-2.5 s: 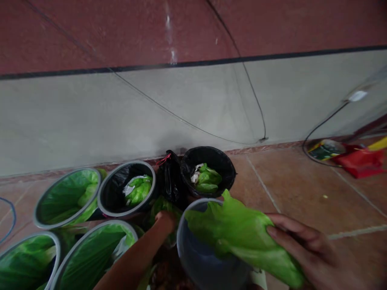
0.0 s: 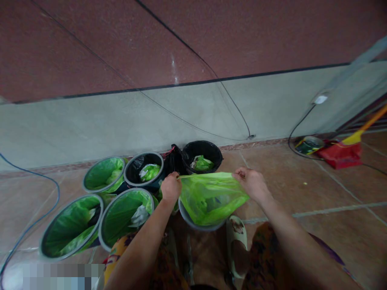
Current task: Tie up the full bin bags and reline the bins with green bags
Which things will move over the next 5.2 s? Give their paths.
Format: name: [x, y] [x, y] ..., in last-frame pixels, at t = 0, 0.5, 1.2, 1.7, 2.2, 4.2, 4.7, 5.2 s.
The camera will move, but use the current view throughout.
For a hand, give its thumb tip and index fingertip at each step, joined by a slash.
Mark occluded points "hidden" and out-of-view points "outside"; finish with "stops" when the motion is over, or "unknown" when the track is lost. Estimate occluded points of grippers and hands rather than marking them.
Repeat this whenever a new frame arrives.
green bin bag: [210, 197] [208, 194] [206, 204] [207, 211] [208, 199] [205, 202] stops
left hand: [178, 179]/[179, 179] [168, 180]/[169, 181] [185, 185]/[181, 194] [180, 190]/[180, 193] [183, 184]/[184, 185] [183, 203]/[179, 204] [198, 225]/[199, 215] [210, 232]/[211, 223]
right hand: [234, 175]/[234, 178] [245, 181]/[244, 186] [217, 201]/[216, 190] [214, 209]/[215, 209] unknown

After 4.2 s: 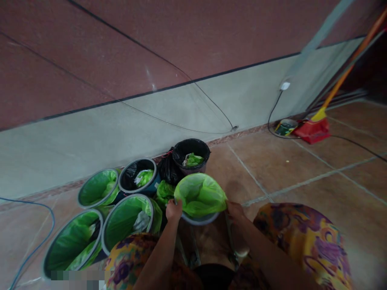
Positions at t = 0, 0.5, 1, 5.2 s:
left hand: [179, 200]/[176, 202] [196, 216]/[196, 208] [207, 220]/[208, 212] [172, 211]/[172, 208]

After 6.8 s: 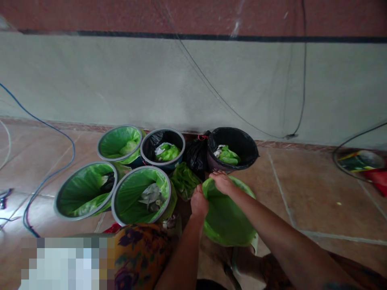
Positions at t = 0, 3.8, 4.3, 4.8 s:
left hand: [200, 197]/[203, 189] [206, 216]/[196, 210] [213, 229]/[211, 229] [220, 242]/[217, 237]
right hand: [216, 181]/[210, 180] [236, 210]/[235, 207] [243, 226]/[243, 225] [229, 243]/[232, 248]

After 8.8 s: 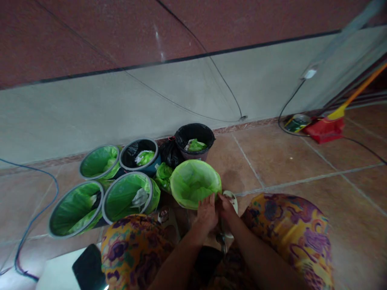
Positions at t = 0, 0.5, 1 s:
left hand: [217, 209]/[216, 196] [206, 192]/[203, 193] [214, 200]/[207, 193]

